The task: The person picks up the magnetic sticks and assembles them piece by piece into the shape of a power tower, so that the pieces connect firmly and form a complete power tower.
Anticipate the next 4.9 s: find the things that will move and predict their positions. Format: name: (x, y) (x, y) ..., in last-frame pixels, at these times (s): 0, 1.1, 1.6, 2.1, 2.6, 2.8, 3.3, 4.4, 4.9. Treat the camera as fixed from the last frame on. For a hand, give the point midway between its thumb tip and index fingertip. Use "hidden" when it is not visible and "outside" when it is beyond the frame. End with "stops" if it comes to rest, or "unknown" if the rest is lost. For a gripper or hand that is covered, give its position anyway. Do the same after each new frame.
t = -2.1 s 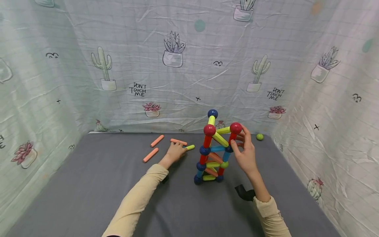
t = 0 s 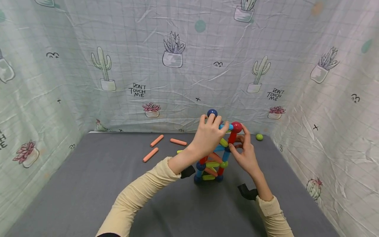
light blue magnetic stick: (226, 126) (217, 124) (210, 113) stops
lime green magnetic stick: (181, 152) (181, 152) (181, 152) (186, 150) (185, 144) (185, 142) (212, 113) (223, 121) (221, 121)
colorful magnetic stick tower: (215, 151) (212, 147) (213, 141) stops
left hand: (225, 127) (200, 140) (203, 126) (185, 149) (183, 154) (183, 142) (212, 114) (221, 121) (177, 128)
right hand: (234, 135) (227, 148) (204, 149) (234, 129) (232, 127) (232, 128) (232, 129) stops

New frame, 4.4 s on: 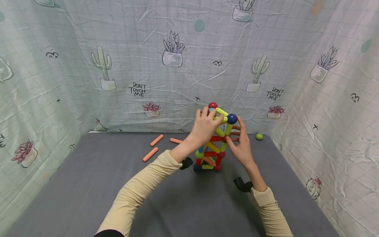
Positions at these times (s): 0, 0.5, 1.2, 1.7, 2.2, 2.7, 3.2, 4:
orange magnetic stick: (150, 154) (152, 153) (153, 152) (185, 107) (211, 85) (214, 91) stops
left hand: (220, 119) (176, 126) (152, 152) (184, 106) (210, 82) (212, 88) (170, 127) (156, 143)

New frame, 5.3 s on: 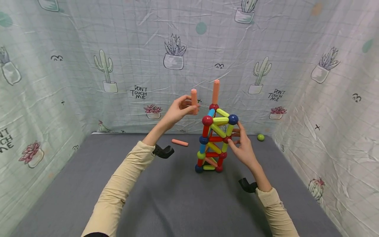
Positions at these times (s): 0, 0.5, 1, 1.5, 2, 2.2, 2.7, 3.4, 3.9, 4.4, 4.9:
orange magnetic stick: (194, 101) (235, 99) (237, 104) stops
orange magnetic stick: (180, 142) (180, 142) (180, 142) (180, 142) (180, 142) (184, 145) (183, 150) (185, 142) (195, 120) (211, 110) (214, 109)
left hand: (196, 106) (235, 102) (229, 99) (188, 122) (181, 141) (182, 145) (180, 149) (185, 143) (195, 114) (208, 105) (210, 111)

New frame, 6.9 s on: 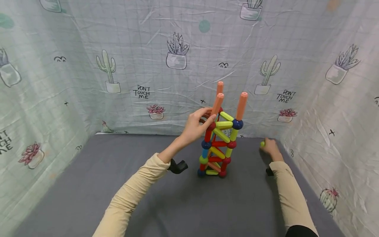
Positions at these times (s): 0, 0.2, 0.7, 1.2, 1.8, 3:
green magnetic ball: (263, 144) (260, 125) (248, 80) (224, 85) (222, 84) (231, 86)
right hand: (259, 141) (259, 125) (247, 81) (224, 84) (245, 99) unknown

